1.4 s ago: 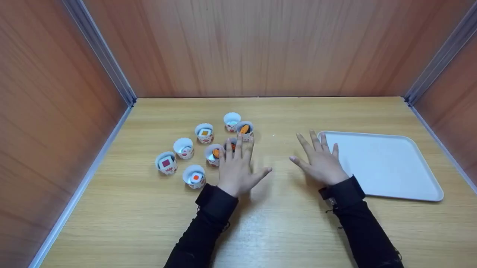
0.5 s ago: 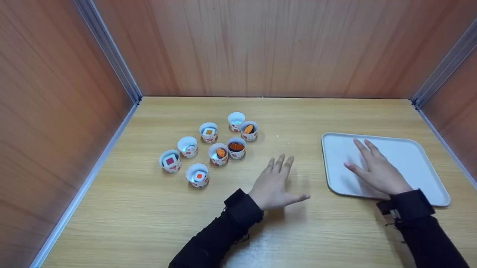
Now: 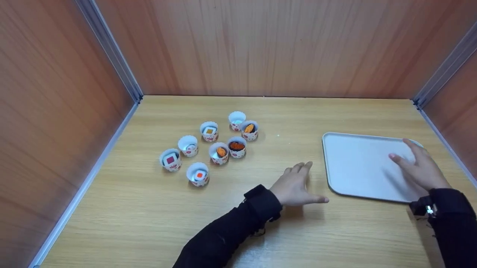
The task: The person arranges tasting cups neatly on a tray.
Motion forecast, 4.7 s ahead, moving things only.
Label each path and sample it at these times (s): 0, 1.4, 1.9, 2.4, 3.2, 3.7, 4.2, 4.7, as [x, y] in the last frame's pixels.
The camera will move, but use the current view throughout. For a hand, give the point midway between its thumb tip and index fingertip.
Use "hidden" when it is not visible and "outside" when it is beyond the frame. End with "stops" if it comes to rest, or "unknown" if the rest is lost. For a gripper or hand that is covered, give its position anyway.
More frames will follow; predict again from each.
white rectangular tray: [385, 167] [382, 168] [376, 169] [357, 172] [330, 178] [315, 183] [305, 189] [299, 191]
left hand: [316, 180] [325, 181] [317, 181] [300, 177] [270, 182] [254, 189] [243, 198] [236, 200]

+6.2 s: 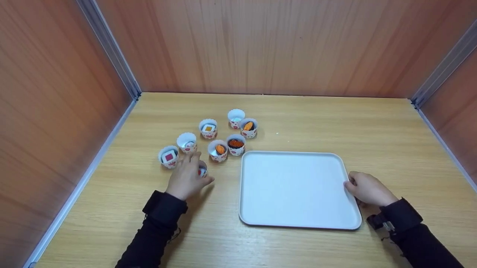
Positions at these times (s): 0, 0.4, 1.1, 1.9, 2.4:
paper cup with orange-centered sushi roll: [200, 170] [199, 171] [238, 162] [258, 160] [257, 160]
left hand: [204, 168] [203, 170] [242, 161] [260, 159] [260, 158]

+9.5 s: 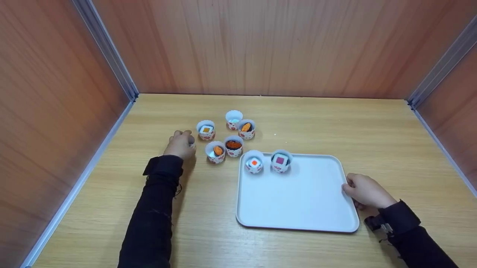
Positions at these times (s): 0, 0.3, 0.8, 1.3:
paper cup with white sushi piece: [187, 143] [187, 144] [187, 142] [229, 142]
left hand: [188, 140] [187, 144] [188, 142] [226, 140]

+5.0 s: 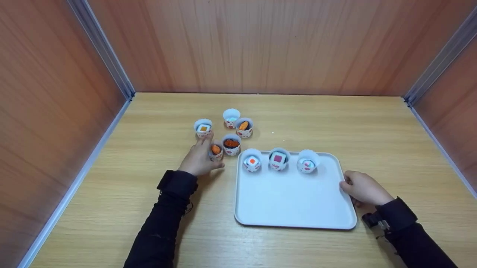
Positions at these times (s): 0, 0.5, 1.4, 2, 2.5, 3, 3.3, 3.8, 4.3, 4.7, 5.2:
paper cup with orange salmon sushi: [215, 151] [214, 152] [254, 154] [265, 162] [267, 164] [274, 167] [276, 167] [289, 165] [330, 155] [332, 159] [327, 162]
left hand: [215, 148] [213, 150] [253, 153] [265, 163] [268, 164] [274, 166] [276, 166] [269, 159] [243, 168] [235, 177] [237, 179]
right hand: [341, 187] [340, 187] [340, 187] [338, 181] [296, 160] [269, 168] [268, 167] [281, 164] [322, 155] [326, 158] [321, 161]

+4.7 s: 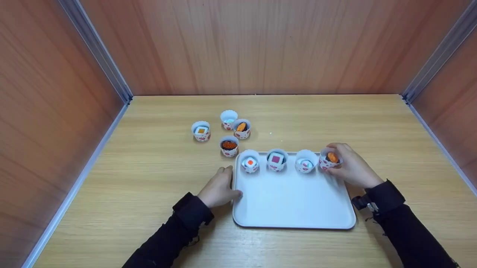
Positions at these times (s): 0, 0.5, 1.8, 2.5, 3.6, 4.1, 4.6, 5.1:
paper cup with red roe sushi: [229, 147] [229, 147] [229, 147] [229, 147] [230, 147] [226, 153] [232, 160] [254, 186]
left hand: [233, 179] [235, 180] [235, 179] [225, 156] [230, 144] [226, 150] [232, 158] [254, 185]
right hand: [324, 158] [319, 161] [336, 178] stops

